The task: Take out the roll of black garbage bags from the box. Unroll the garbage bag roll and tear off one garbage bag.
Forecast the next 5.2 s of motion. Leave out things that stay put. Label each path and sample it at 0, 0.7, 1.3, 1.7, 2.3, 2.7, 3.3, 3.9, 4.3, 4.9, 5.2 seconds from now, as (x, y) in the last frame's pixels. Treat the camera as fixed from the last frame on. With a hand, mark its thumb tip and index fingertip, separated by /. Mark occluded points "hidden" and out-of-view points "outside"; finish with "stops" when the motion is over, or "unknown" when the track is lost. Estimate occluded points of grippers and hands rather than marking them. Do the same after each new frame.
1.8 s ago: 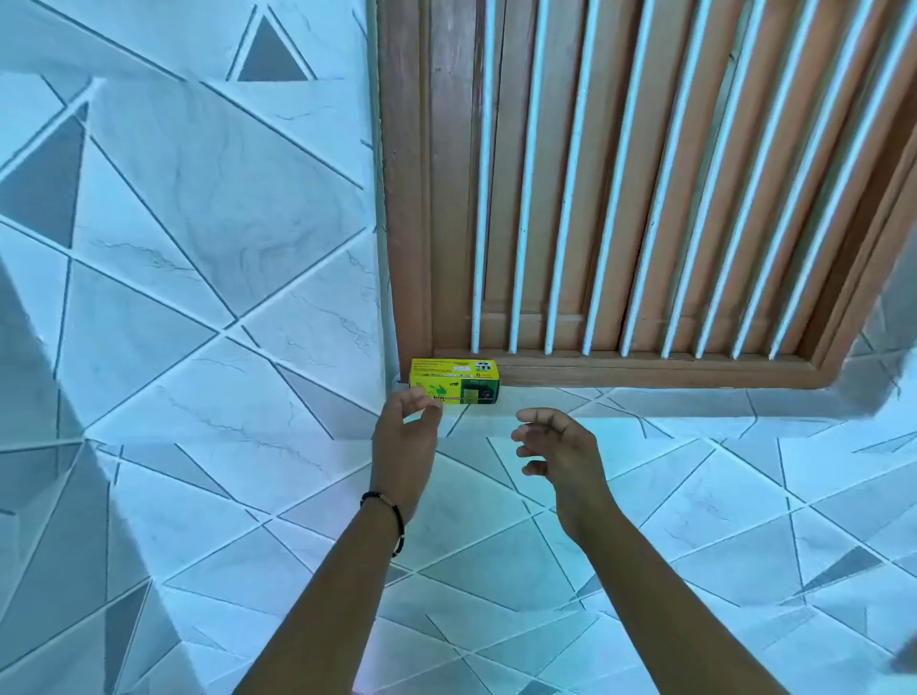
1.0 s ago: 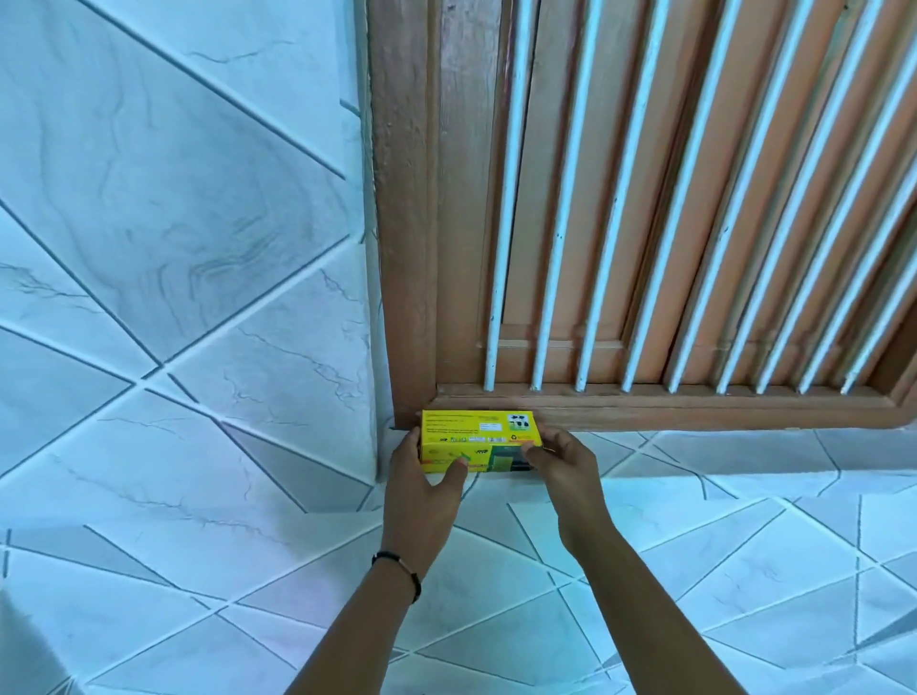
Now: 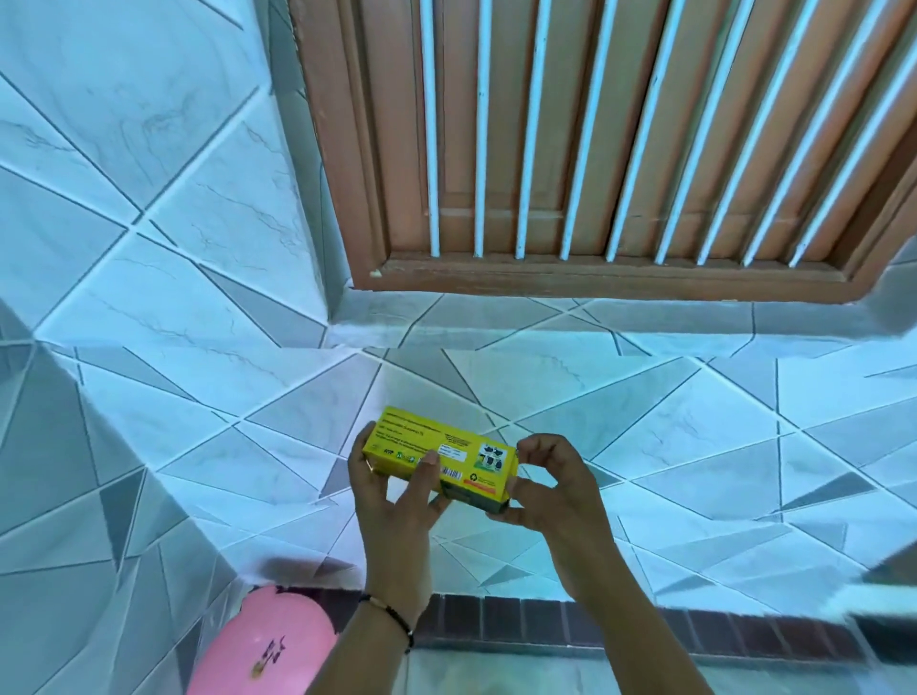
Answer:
yellow and green cardboard box: (440, 459) (430, 428) (386, 424) (383, 416) (411, 395) (380, 356) (407, 285) (418, 286) (410, 290) stops
roll of black garbage bags: hidden hidden hidden hidden (479, 462) (510, 420) (530, 398) (522, 407) (494, 472) (489, 478) (490, 496)
left hand: (434, 457)/(387, 422) (417, 427)/(374, 393) (377, 416)/(351, 406) (375, 409)/(343, 394) (422, 388)/(375, 331) (390, 353)/(332, 328) (403, 263)/(360, 279) (428, 301)/(372, 278) (486, 445)/(506, 477) (483, 487)/(482, 450) (464, 484)/(478, 488)
right hand: (502, 488)/(513, 459) (511, 463)/(488, 411) (491, 455)/(455, 415) (467, 443)/(449, 444) (453, 485)/(462, 452) (539, 442)/(547, 433) (563, 420)/(559, 404) (554, 438)/(556, 416) (524, 452)/(525, 436) (484, 474)/(476, 463) (486, 480)/(485, 475)

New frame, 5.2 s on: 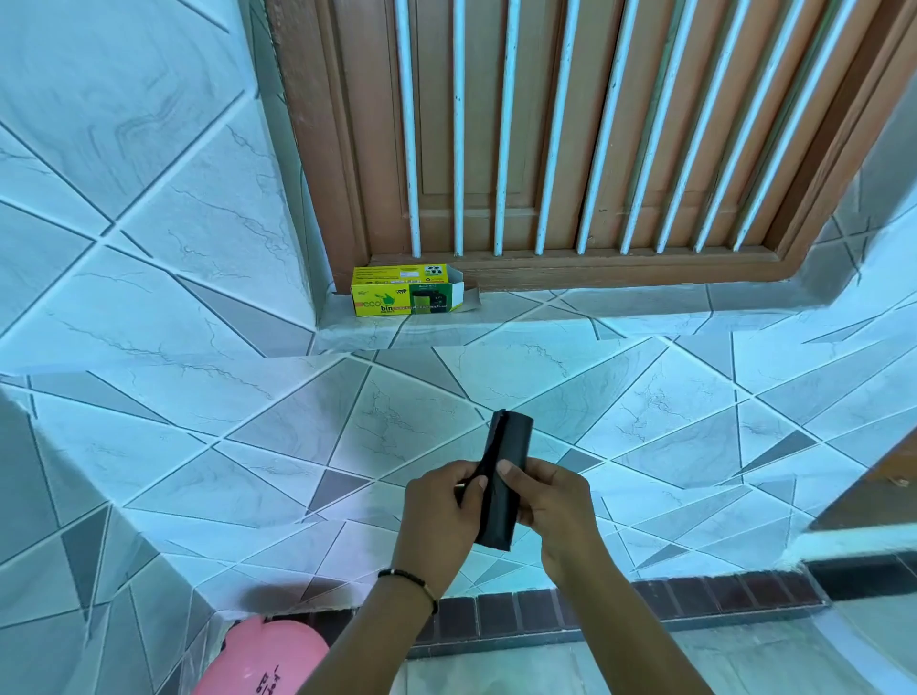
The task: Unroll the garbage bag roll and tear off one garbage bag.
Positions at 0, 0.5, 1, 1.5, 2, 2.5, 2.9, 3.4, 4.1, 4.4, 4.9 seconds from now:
roll of black garbage bags: (503, 480) (522, 486) (537, 511) (579, 508) (544, 527) (571, 522) (535, 536) (544, 522) (522, 516) (538, 514) (574, 506)
single black garbage bag: hidden (473, 478) (462, 503) (470, 502) (474, 495) (443, 492) (454, 562) (477, 522) (436, 559) (455, 531) (472, 512)
left hand: (478, 471)/(490, 474) (453, 465)/(464, 478) (445, 467)/(449, 469) (416, 470)/(419, 469) (457, 463)/(469, 457) (351, 455)/(360, 472) (468, 459)/(467, 437) (450, 467)/(446, 482) (482, 466)/(479, 455) (469, 452)/(462, 465) (441, 443)/(432, 461)
right hand: (498, 465)/(495, 461) (507, 459)/(491, 463) (507, 480)/(494, 478) (551, 462)/(538, 458) (509, 473)/(489, 485) (542, 485)/(519, 480) (498, 502)/(483, 488) (520, 493)/(488, 489) (490, 497)/(471, 481) (515, 490)/(481, 483) (552, 473)/(517, 469)

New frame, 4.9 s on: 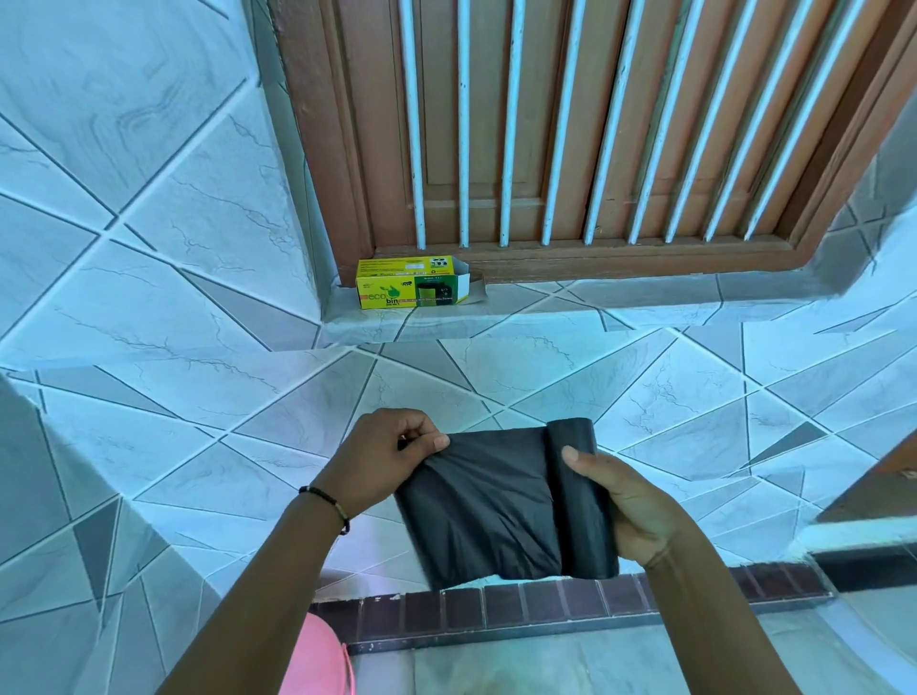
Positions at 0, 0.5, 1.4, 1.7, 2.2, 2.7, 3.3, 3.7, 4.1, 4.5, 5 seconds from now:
roll of black garbage bags: (583, 499) (543, 503) (594, 491) (575, 491) (559, 497) (550, 501) (552, 488) (545, 495) (553, 490) (553, 493) (563, 492)
single black garbage bag: (480, 504) (483, 565) (457, 517) (456, 549) (461, 564) (447, 591) (470, 593) (458, 592) (460, 582) (452, 599) (458, 591)
left hand: (449, 435)/(440, 454) (510, 446)/(491, 466) (460, 424)/(440, 462) (476, 446)/(474, 467) (485, 480)/(489, 475) (478, 487)/(472, 489) (505, 499)/(504, 498) (495, 513)/(475, 520) (503, 522)/(479, 525) (466, 509)/(455, 501) (491, 481)/(495, 489)
right hand: (562, 465)/(525, 461) (515, 465)/(488, 468) (577, 456)/(539, 455) (545, 453)/(518, 459) (518, 459)/(506, 460) (504, 463)/(510, 466) (509, 447)/(521, 451) (496, 467)/(518, 459) (503, 459)/(522, 451) (498, 465)/(518, 455) (511, 462)/(523, 451)

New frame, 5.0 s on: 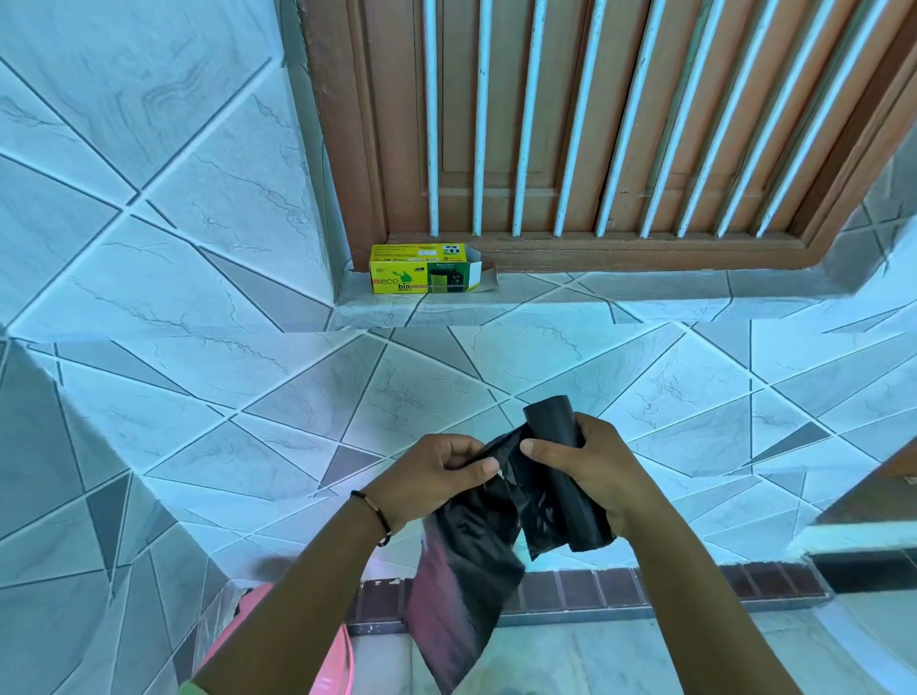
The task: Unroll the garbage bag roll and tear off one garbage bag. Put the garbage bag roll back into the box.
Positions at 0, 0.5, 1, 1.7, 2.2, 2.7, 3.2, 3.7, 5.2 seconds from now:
roll of black garbage bags: (569, 474) (569, 482) (582, 475) (554, 449) (513, 470) (560, 438) (538, 415) (507, 436) (527, 335)
single black garbage bag: (464, 566) (435, 539) (430, 548) (452, 535) (444, 561) (403, 527) (456, 560) (424, 539) (402, 419)
left hand: (499, 462)/(502, 470) (481, 480)/(462, 488) (467, 457)/(443, 480) (469, 439)/(460, 472) (473, 415)/(464, 461) (441, 412)/(424, 439) (511, 434)/(500, 449) (455, 408)/(466, 406) (434, 284)/(420, 268)
right hand: (519, 444)/(531, 435) (512, 470)/(531, 451) (523, 465)/(534, 440) (542, 402)/(519, 414) (468, 441)/(473, 444) (514, 412)/(515, 409) (543, 373)/(525, 367) (519, 417)/(525, 401) (550, 343)/(553, 324)

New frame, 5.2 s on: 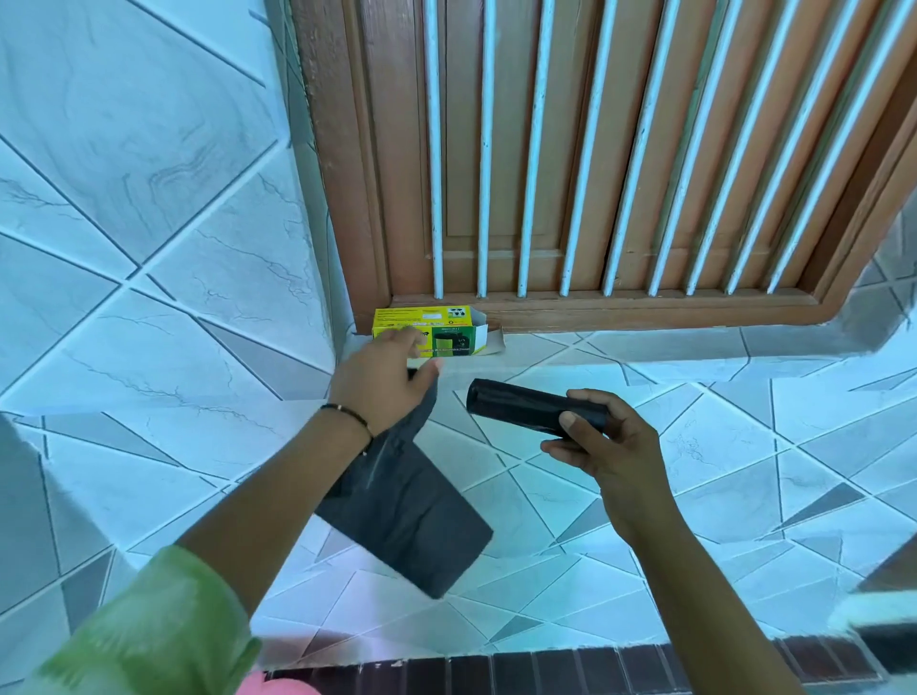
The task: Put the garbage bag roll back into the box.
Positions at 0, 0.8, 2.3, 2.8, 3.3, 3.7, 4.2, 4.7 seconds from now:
yellow and green cardboard box: (427, 331) (442, 347) (453, 480) (477, 490) (484, 482) (483, 482) (484, 470) (469, 345)
roll of black garbage bags: (540, 410) (546, 378) (529, 464) hidden hidden hidden hidden hidden
single black garbage bag: (405, 502) (406, 459) (399, 618) (418, 642) (410, 635) (411, 624) (404, 619) (397, 488)
left hand: (440, 354)/(425, 336) (432, 377)/(419, 329) (472, 528)/(447, 460) (490, 535)/(463, 462) (494, 526)/(465, 452) (493, 525)/(465, 451) (487, 505)/(466, 434) (434, 371)/(434, 354)
right hand: (565, 418)/(568, 397) (583, 392)/(581, 368) (577, 483)/(587, 437) (567, 479)/(551, 452) (536, 463)/(545, 409) (536, 463)/(526, 422) (504, 488)/(510, 409) (491, 359)/(514, 321)

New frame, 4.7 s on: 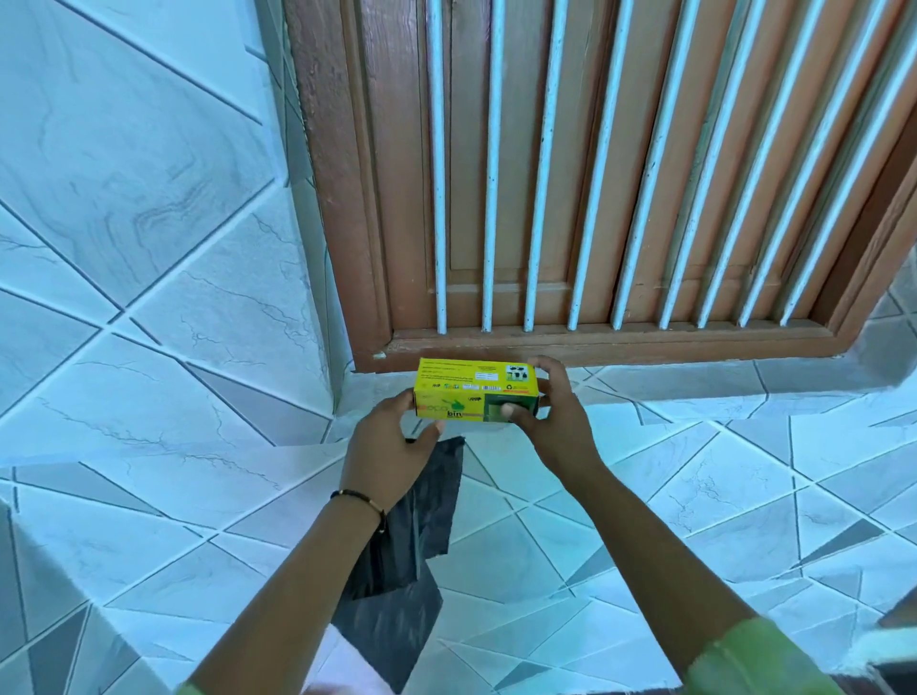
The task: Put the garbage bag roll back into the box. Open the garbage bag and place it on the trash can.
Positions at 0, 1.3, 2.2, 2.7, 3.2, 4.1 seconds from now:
single black garbage bag: (401, 552) (454, 633) outside outside outside outside
left hand: (440, 419)/(440, 399) (440, 481)/(441, 472) outside outside outside outside
right hand: (501, 404)/(524, 362) (463, 638)/(458, 600) outside outside outside outside

